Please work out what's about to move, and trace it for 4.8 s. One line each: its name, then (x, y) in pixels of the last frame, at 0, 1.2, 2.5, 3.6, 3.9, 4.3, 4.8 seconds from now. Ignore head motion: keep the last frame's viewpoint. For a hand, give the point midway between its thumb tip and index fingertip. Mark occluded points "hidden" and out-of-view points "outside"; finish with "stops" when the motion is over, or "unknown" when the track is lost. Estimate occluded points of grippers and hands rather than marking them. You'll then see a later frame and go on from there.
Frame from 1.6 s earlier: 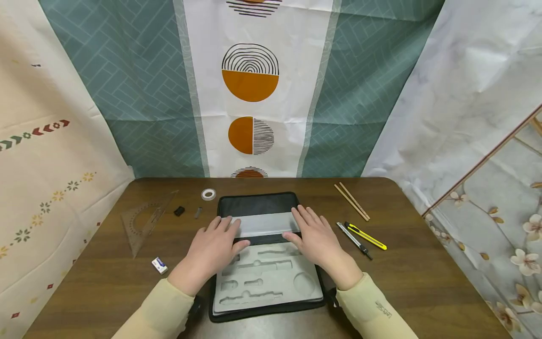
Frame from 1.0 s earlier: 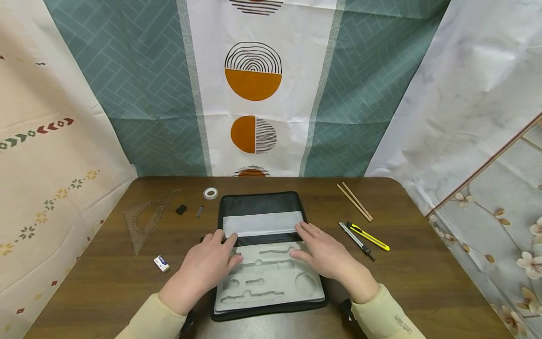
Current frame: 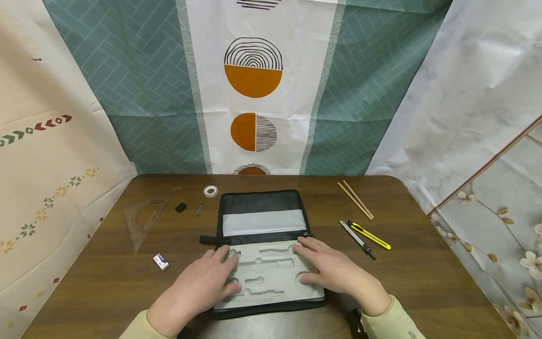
black zip case with grey insert: (266, 250) (270, 239) (267, 229) stops
left hand: (237, 275) (240, 261) (238, 248) (230, 244) (206, 248) (186, 257) (170, 261)
right hand: (294, 264) (295, 253) (292, 243) stops

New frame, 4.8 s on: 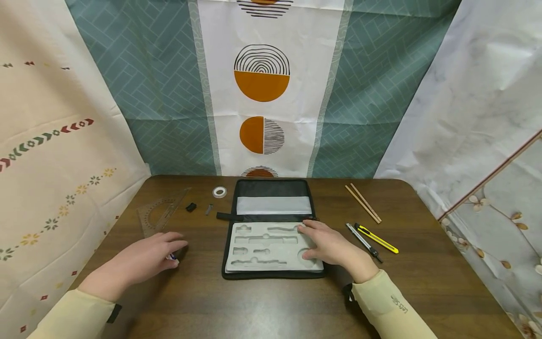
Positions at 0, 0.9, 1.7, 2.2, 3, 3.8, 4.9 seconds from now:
white and blue eraser: (171, 257) (172, 259) (173, 259) (173, 259) (192, 251) (227, 239) (245, 228)
left hand: (179, 257) (171, 261) (169, 264) (169, 265) (189, 255) (223, 243) (241, 232)

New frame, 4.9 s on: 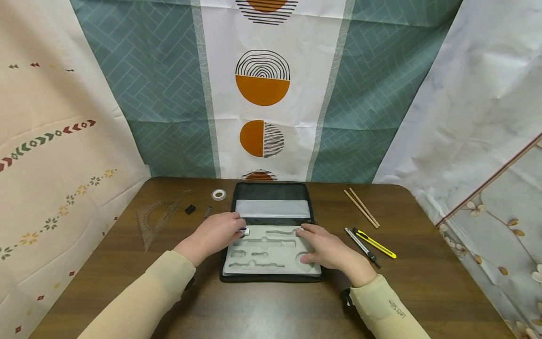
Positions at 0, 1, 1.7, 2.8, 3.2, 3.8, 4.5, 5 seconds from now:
left hand: (240, 235) (240, 234) (242, 235) (242, 235) (242, 234) (240, 234) (218, 216) (210, 211)

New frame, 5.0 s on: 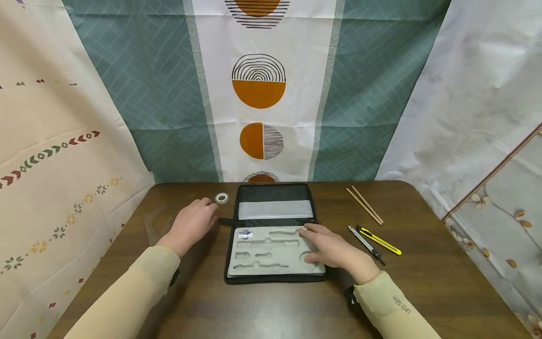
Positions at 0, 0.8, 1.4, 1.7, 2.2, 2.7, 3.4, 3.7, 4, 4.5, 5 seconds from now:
small black pencil sharpener: hidden hidden hidden hidden hidden hidden (198, 215) (198, 211) (201, 210) (210, 212) (221, 215)
left hand: (212, 214) (200, 210) (195, 213) (195, 215) (196, 216) (197, 217) (195, 217) (196, 214) (200, 212) (210, 210) (222, 214)

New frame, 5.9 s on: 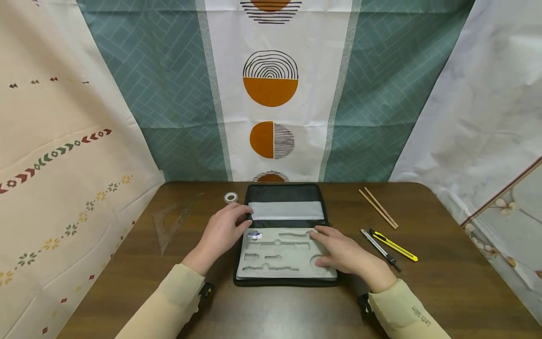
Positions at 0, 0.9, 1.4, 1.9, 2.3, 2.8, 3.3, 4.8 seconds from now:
small black pencil sharpener: (246, 217) (253, 234) (254, 246) (253, 254) stops
left hand: (249, 220) (251, 235) (250, 247) (248, 254) (247, 256) stops

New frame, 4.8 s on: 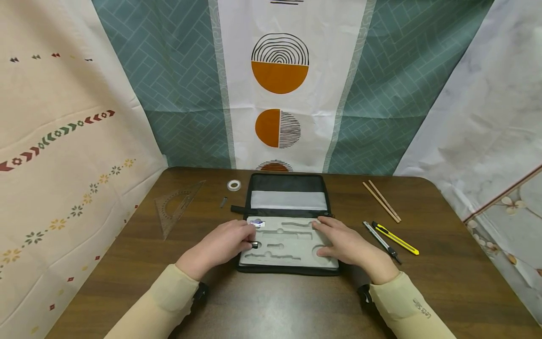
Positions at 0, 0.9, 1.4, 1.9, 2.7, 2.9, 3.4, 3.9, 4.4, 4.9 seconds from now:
left hand: (249, 247) (249, 243) (237, 218) (226, 208) (219, 203) stops

